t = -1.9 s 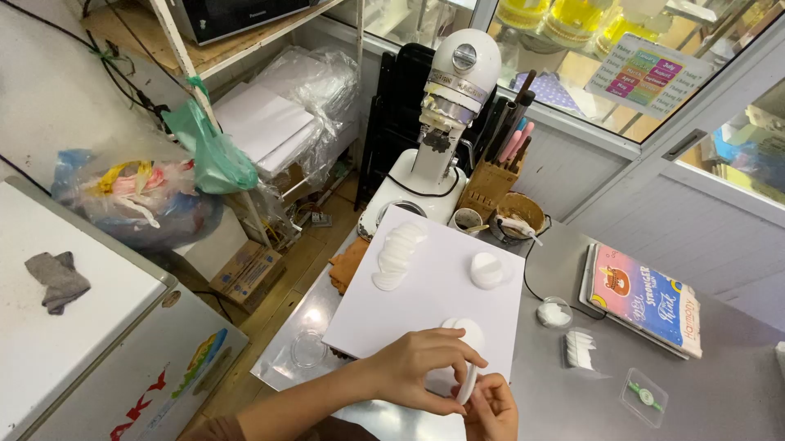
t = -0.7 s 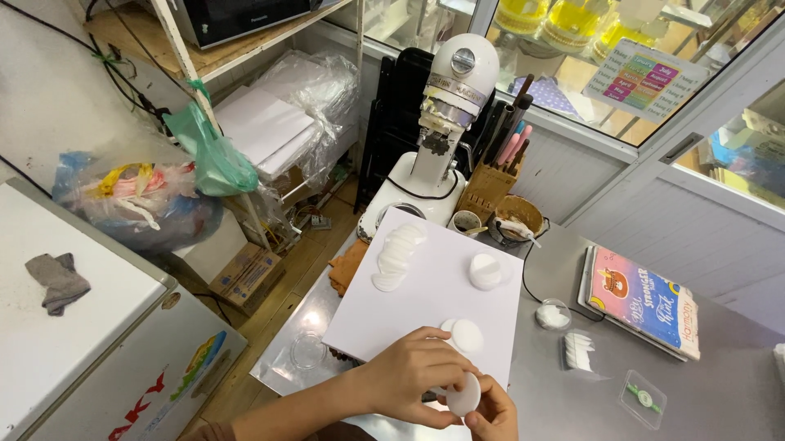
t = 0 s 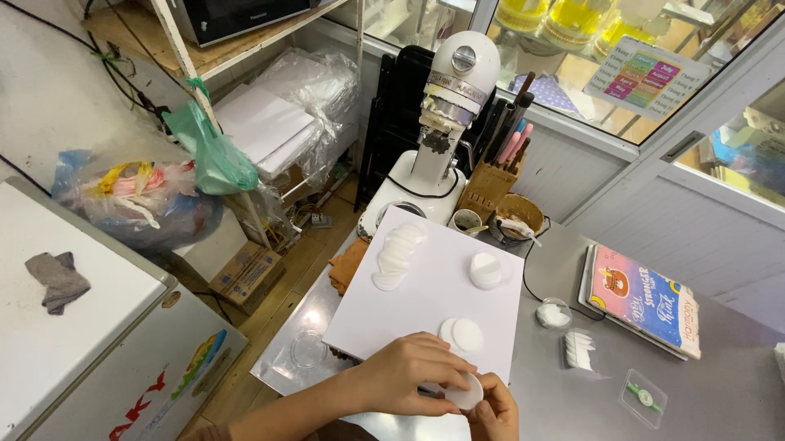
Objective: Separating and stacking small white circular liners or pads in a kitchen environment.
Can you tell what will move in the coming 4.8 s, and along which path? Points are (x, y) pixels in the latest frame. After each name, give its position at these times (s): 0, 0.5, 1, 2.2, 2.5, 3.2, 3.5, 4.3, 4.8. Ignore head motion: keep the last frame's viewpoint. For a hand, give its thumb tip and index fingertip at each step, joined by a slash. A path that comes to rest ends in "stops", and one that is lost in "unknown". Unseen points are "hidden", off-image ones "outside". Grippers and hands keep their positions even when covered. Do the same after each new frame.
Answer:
white round pad: (464, 391) (471, 375) (461, 393) (465, 402) (464, 396) (461, 385) (454, 372) (469, 383) (454, 385)
left hand: (453, 412)/(461, 387) (455, 385)/(453, 368) (454, 422)/(469, 372) (453, 408)/(450, 390) (458, 393)/(448, 381) (456, 380)/(449, 367) (447, 360)/(436, 346) (457, 380)/(467, 370) (451, 382)/(460, 367)
right hand: (484, 398)/(468, 388) (489, 385)/(460, 373) (484, 394)/(460, 388) (489, 406)/(466, 401) (490, 398)/(460, 390) (491, 382)/(464, 388) (458, 374)/(454, 368) (466, 383)/(464, 380) (454, 386)/(452, 393)

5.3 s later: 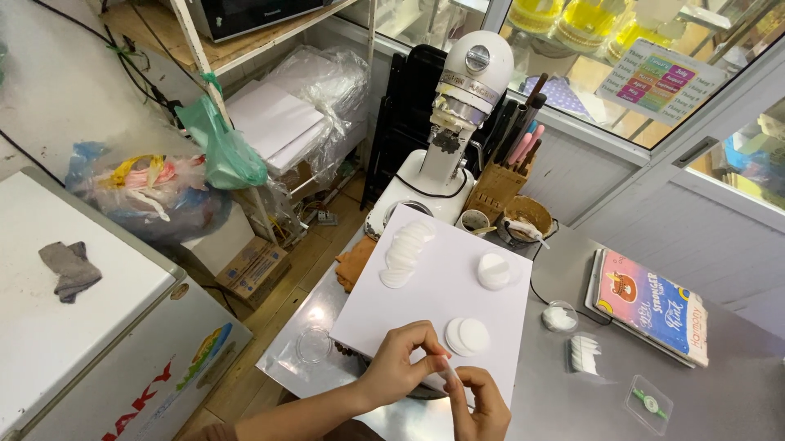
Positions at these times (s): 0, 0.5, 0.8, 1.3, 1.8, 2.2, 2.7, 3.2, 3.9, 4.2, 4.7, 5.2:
white round pad: (448, 372) (443, 380) (434, 382) (435, 381) (435, 381) (431, 376) (422, 380) (426, 381) (436, 386) (442, 385) (448, 378) (440, 389)
left hand: (447, 360)/(437, 360) (440, 377)/(433, 376) (433, 386)/(430, 378) (426, 378)/(422, 372) (425, 379)/(425, 370) (422, 368)/(421, 365) (419, 372)/(417, 371) (421, 371)/(421, 372) (421, 374)/(424, 376) (426, 373)/(425, 376) (424, 375)/(436, 365) (432, 422)/(457, 367)
right hand: (451, 378)/(452, 377) (455, 386)/(457, 379) (454, 384)/(458, 381) (451, 383)/(449, 388) (452, 382)/(455, 379) (441, 382)/(446, 376) (430, 382)/(438, 385) (432, 380)/(441, 383) (446, 386)/(447, 382) (453, 390)/(460, 383) (469, 383)/(471, 379) (454, 386)/(453, 381)

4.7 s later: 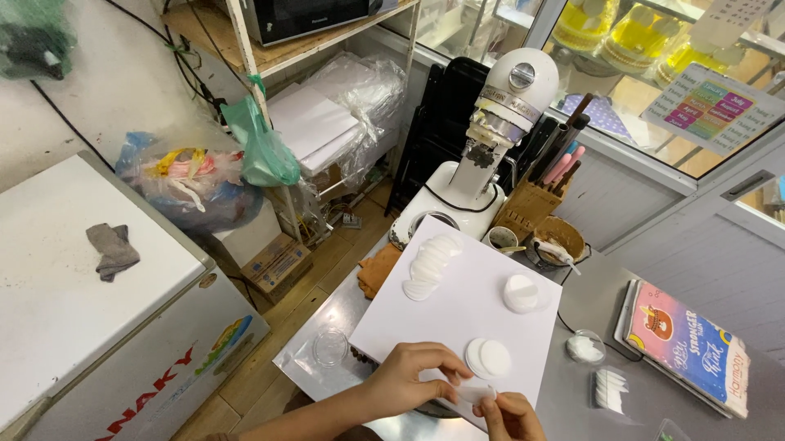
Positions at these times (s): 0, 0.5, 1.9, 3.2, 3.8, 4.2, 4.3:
white round pad: (473, 393) (465, 404) hidden (428, 312) stops
white round pad: (494, 358) (494, 358) (494, 358) (502, 413) (496, 409) (495, 407) (494, 395)
left hand: (449, 388)/(463, 379) (456, 437)/(486, 384) (455, 355)/(457, 333) (495, 440)/(497, 410) (488, 435)/(486, 412) (483, 426)/(489, 407) (479, 409)/(485, 390)
right hand: (490, 400)/(492, 397) (474, 402)/(473, 396) (512, 413)/(518, 417) (500, 424)/(494, 406) (497, 418)/(489, 410) (501, 426)/(491, 406) (500, 418)/(501, 402)

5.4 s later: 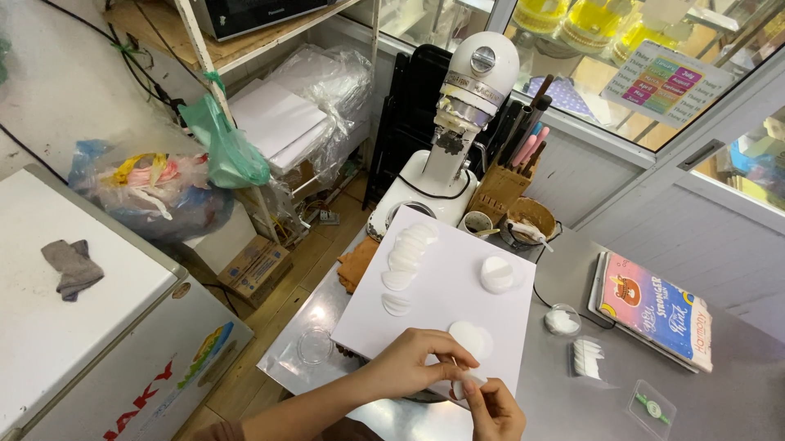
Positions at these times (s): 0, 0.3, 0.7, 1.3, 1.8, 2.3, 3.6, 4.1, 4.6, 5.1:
white round pad: (466, 379) (461, 390) (458, 380) (456, 374) (458, 382) (468, 396) (462, 394) (458, 396) stops
left hand: (463, 378)/(472, 365) (454, 390)/(462, 382) (460, 390)/(459, 377) (460, 375)/(453, 369) (459, 387)/(453, 376) (459, 398)/(446, 393) (457, 384)/(449, 387) (454, 391)/(453, 388) (445, 385)/(451, 388) (444, 384)/(450, 389)
right hand: (468, 384)/(466, 390) (458, 395)/(456, 393) (455, 384)/(458, 389) (466, 384)/(464, 385) (476, 391)/(476, 391) (472, 400)/(470, 390) (459, 391)/(466, 392) stops

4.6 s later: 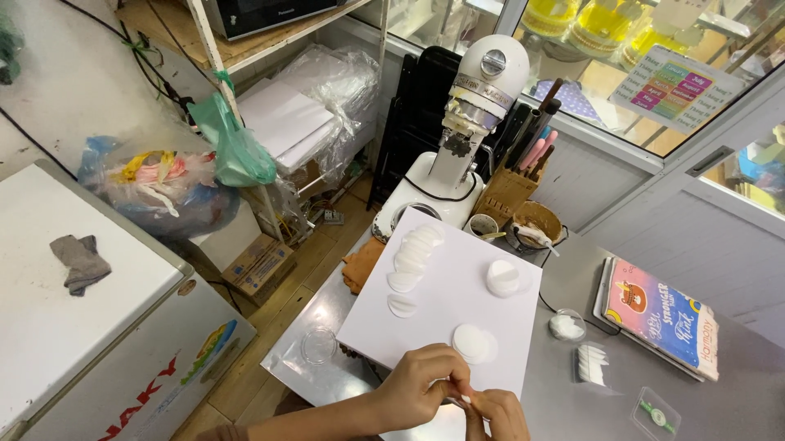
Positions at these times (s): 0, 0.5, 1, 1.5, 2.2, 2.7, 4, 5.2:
left hand: (452, 386)/(458, 388) (452, 384)/(458, 390) (446, 381)/(455, 389) (452, 382)/(450, 380) (459, 383)/(456, 379) (462, 386)/(457, 377) (454, 380)/(450, 372) (454, 387)/(453, 379)
right hand: (460, 394)/(471, 394) (462, 396)/(471, 396) (468, 401)/(476, 396) (480, 403)/(485, 402) (478, 403)/(484, 398) (477, 401)/(484, 397) (472, 397)/(475, 394) (457, 393)/(464, 392)

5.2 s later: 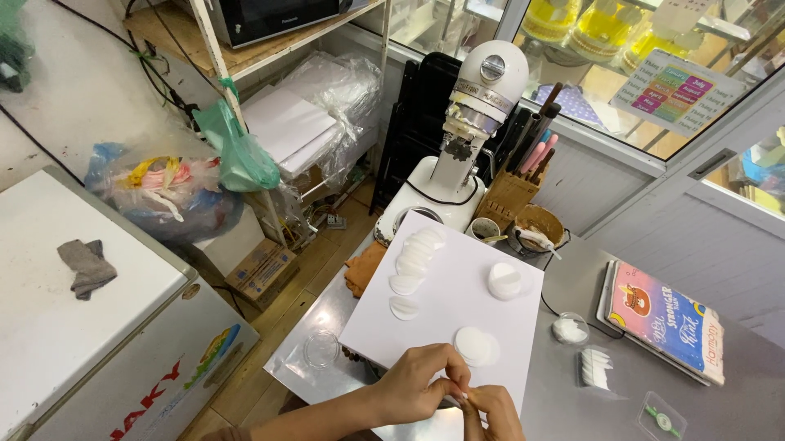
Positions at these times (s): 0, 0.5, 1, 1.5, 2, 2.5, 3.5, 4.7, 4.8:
white round pad: (460, 397) (459, 393) (433, 381) (383, 310) (385, 307) (392, 306) (405, 302) stops
white round pad: (472, 344) (472, 344) (472, 344) (472, 344) (472, 344) (472, 344) (487, 344) (484, 395) (485, 395)
left hand: (457, 385)/(456, 377) (451, 423)/(480, 380) (422, 412)/(438, 386) (399, 325)/(400, 313) (398, 319)/(397, 299) (399, 312)/(414, 301) (477, 364)/(496, 312) (474, 422)/(470, 393) (472, 422)/(471, 392)
right hand: (460, 392)/(467, 391) (469, 393)/(471, 382) (448, 388)/(448, 384) (438, 379)/(441, 367) (436, 382)/(437, 374) (444, 387)/(442, 379) (517, 404)/(511, 400) (485, 411)/(484, 396) (484, 410)/(485, 395)

